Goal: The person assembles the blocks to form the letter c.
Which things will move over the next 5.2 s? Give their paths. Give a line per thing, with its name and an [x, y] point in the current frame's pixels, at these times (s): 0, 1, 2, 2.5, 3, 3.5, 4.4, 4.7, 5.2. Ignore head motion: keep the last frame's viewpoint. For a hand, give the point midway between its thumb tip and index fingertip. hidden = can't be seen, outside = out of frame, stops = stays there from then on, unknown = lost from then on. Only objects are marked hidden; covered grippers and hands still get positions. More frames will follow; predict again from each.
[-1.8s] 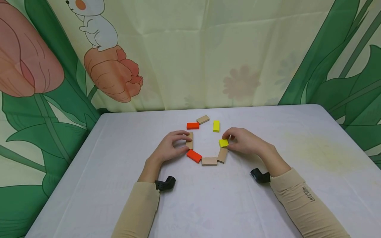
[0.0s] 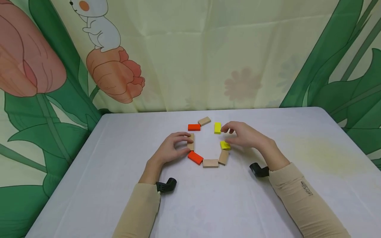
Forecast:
right hand: [226, 137] [214, 126] [204, 122] [199, 123] [197, 125] [197, 128] [200, 126] stops

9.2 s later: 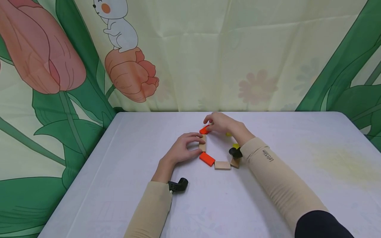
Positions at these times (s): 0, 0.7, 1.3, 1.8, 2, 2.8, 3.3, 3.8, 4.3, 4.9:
right hand: [208, 127] [214, 121] [218, 120] [217, 121] [217, 122] [217, 124] stops

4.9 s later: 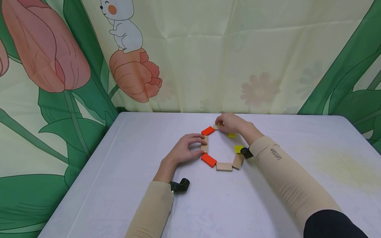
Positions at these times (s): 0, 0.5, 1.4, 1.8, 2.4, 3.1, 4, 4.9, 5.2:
right hand: [219, 128] [219, 128] [227, 124] [230, 125] [231, 128] [232, 132] stops

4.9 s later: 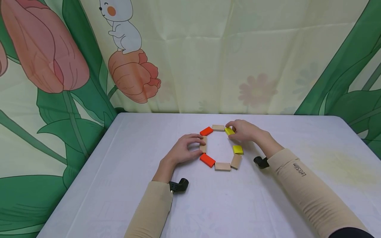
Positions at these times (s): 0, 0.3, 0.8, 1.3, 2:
right hand: [229, 133] [230, 133] [230, 133] [232, 131] [238, 133]

